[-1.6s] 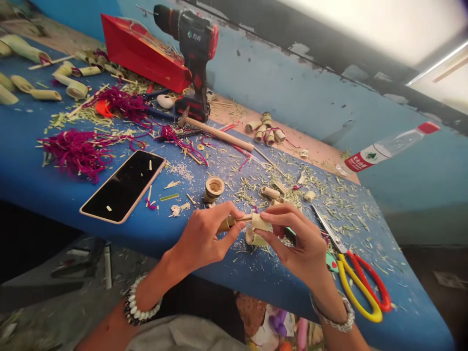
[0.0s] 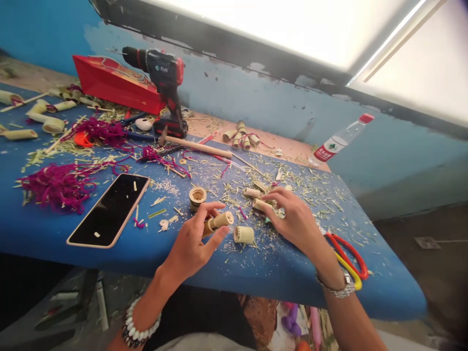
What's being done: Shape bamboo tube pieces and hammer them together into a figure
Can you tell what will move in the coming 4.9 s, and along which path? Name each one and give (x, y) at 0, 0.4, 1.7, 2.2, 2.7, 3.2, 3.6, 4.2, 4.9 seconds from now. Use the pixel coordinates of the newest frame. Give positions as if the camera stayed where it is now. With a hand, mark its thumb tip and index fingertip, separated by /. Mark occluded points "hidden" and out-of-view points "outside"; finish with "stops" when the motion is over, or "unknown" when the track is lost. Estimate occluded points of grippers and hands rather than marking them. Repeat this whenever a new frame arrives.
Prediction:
tapered bamboo piece with peg: (210, 226) (216, 224) (216, 222) (218, 233) (216, 235) (220, 231) (230, 235) (225, 233) (211, 226)
small short bamboo tube: (224, 219) (230, 218) hidden (239, 196) stops
longer pale bamboo tube: (263, 206) (264, 203) (264, 209) (242, 227) (242, 229) (243, 224) (248, 234) (242, 232) (254, 216)
left hand: (226, 228)/(224, 211) (227, 227)/(228, 220) (226, 227)/(224, 221) (231, 238)/(225, 224) (226, 238)/(218, 225) (229, 238)/(221, 224) (241, 245)/(226, 238) (237, 243)/(230, 227) (222, 232)/(221, 217)
right hand: (263, 205)/(261, 202) (262, 208)/(259, 203) (254, 213)/(251, 199) (239, 232)/(236, 224) (238, 238)/(235, 227) (241, 234)/(242, 221) (249, 241)/(237, 228) (240, 239)/(232, 229) (256, 217)/(250, 208)

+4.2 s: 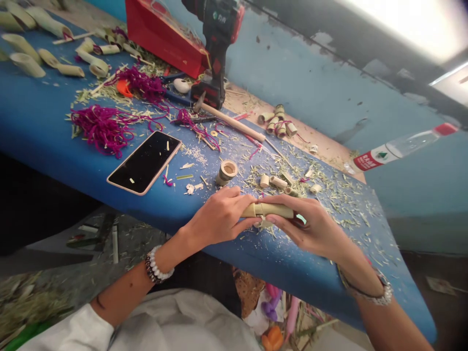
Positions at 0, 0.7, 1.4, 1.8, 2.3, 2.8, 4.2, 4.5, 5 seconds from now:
tapered bamboo piece with peg: (249, 210) (240, 199) (240, 203) (234, 206) (231, 206) (235, 212) (248, 214) (252, 222) (249, 205)
left hand: (261, 221)/(255, 206) (250, 207)/(252, 193) (251, 204)/(247, 207) (252, 208)/(255, 205) (248, 209)/(242, 215) (245, 215)/(246, 207) (258, 222)/(244, 220) (260, 235)/(247, 227) (264, 222)/(258, 195)
right hand: (268, 218)/(260, 207) (285, 203)/(279, 193) (285, 181)/(278, 176) (264, 209)/(254, 201) (257, 212)/(246, 210) (254, 216)/(252, 211) (268, 214)/(270, 218) (269, 225)/(281, 236) (266, 205)/(262, 198)

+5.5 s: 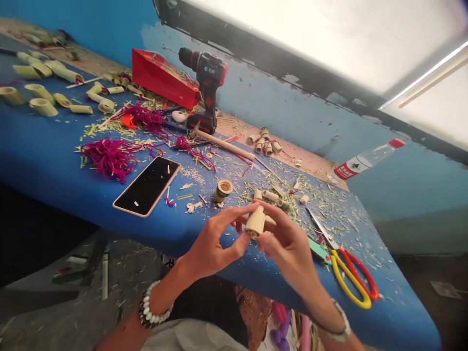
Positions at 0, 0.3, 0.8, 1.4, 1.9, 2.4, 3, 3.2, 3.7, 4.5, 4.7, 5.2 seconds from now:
tapered bamboo piece with peg: (255, 222) (244, 226) (245, 227) (227, 185) (234, 187) (234, 202) (234, 207) (235, 208) (237, 202) (232, 203) (236, 203) (251, 191)
dark green bamboo node piece: (223, 191) (223, 191) (223, 191) (218, 194) (222, 197) (219, 207) (220, 211) (222, 212) (223, 206) (217, 209) (221, 208) (220, 206)
left hand: (250, 236)/(260, 208) (238, 240)/(246, 211) (235, 242)/(241, 215) (226, 199)/(222, 191) (228, 205)/(225, 189) (235, 219)/(228, 204) (235, 223)/(226, 207) (236, 223)/(226, 208) (235, 215)/(227, 203) (232, 213)/(225, 201) (233, 215)/(227, 203) (229, 212)/(220, 203)
right hand: (260, 228)/(257, 203) (242, 241)/(255, 211) (238, 243)/(253, 219) (230, 182)/(229, 179) (237, 187)/(235, 183) (239, 209)/(233, 201) (235, 214)/(241, 213) (236, 214)/(242, 215) (234, 209)/(243, 205) (240, 204)/(231, 197) (244, 207)/(236, 200) (261, 193)/(253, 185)

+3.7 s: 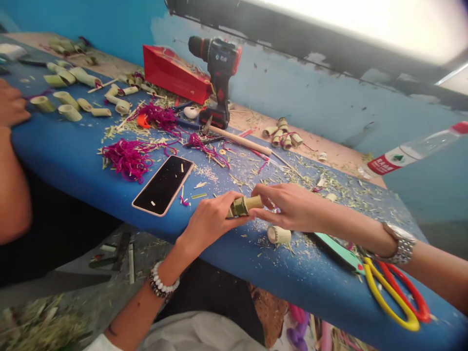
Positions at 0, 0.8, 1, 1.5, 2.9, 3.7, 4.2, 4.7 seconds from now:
tapered bamboo piece with peg: (253, 203) (248, 204) (253, 204) (271, 193) (250, 212) (248, 209) (248, 198) (257, 207)
dark green bamboo node piece: (238, 207) (231, 210) (236, 208) (235, 207) (237, 214) (237, 211) (236, 205) (248, 214)
wide pale bamboo tube: (279, 235) (279, 235) (279, 235) (279, 235) (279, 235) (279, 235) (279, 233) (285, 195)
left hand: (251, 217)/(242, 203) (248, 214)/(240, 201) (249, 217)/(242, 203) (245, 214)/(235, 203) (248, 220)/(240, 209) (249, 223)/(237, 209) (254, 215)/(246, 199) (263, 221)/(257, 207)
right hand: (251, 211)/(260, 206) (258, 207)/(248, 198) (262, 210)/(253, 202) (283, 196)/(273, 186) (251, 219)/(257, 219) (244, 216)/(253, 216) (278, 242)/(275, 227) (292, 207)/(293, 187)

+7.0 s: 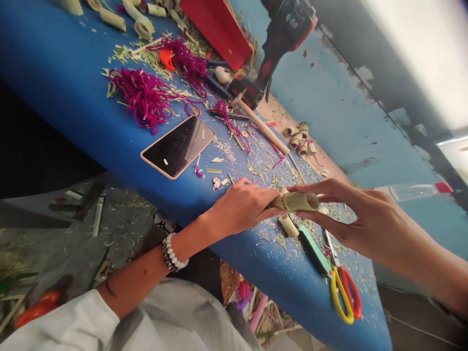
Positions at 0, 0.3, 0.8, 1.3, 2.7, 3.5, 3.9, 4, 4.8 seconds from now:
dark green bamboo node piece: hidden hidden hidden hidden (271, 218) (275, 211) (276, 211) (274, 210) (279, 202)
wide pale bamboo tube: (301, 202) (305, 206) (308, 201) (294, 210) (302, 226) (292, 217) (292, 216) (290, 214) (309, 206)
left hand: (287, 212)/(274, 204) (285, 213)/(278, 202) (285, 214)/(283, 199) (285, 216)/(279, 206) (284, 227)/(279, 212) (288, 226)/(282, 204) (290, 224)/(285, 199) (289, 225)/(282, 199) (295, 217)/(291, 199)
right hand: (303, 208)/(294, 192) (305, 213)/(292, 194) (305, 211)/(301, 188) (303, 218)/(291, 199) (298, 234)/(294, 215) (290, 228)/(285, 214) (286, 222)/(287, 214) (285, 220)/(286, 212) (334, 231)/(322, 217)

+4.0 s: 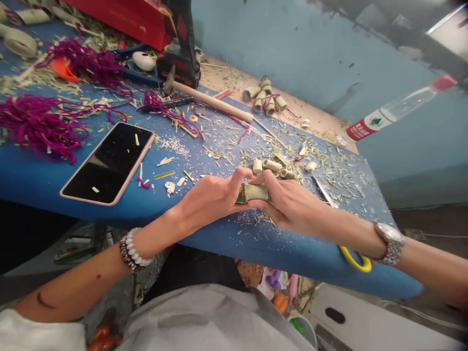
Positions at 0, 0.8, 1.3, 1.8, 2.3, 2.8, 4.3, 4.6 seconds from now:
longer pale bamboo tube: (270, 199) (270, 199) (270, 199) (270, 199) (270, 199) hidden (270, 193) (293, 180)
dark green bamboo node piece: (241, 194) (230, 187) (232, 195) (229, 191) (226, 186) (225, 190) (251, 205) hidden
wide pale bamboo tube: (256, 193) (253, 180) (250, 180) (249, 175) (241, 162) (246, 172) (247, 179) (251, 188)
left hand: (260, 204)/(246, 178) (253, 197)/(247, 177) (259, 174)/(246, 186) (249, 164)/(242, 182) (242, 156)/(242, 174) (241, 163)/(239, 184) (260, 190)/(255, 177) (259, 203)/(255, 196)
right hand: (251, 202)/(254, 191) (285, 204)/(273, 190) (263, 189)/(257, 192) (276, 177)/(260, 175) (293, 191)/(278, 191) (258, 186)/(250, 157) (270, 201)/(274, 197) (290, 196)/(283, 176)

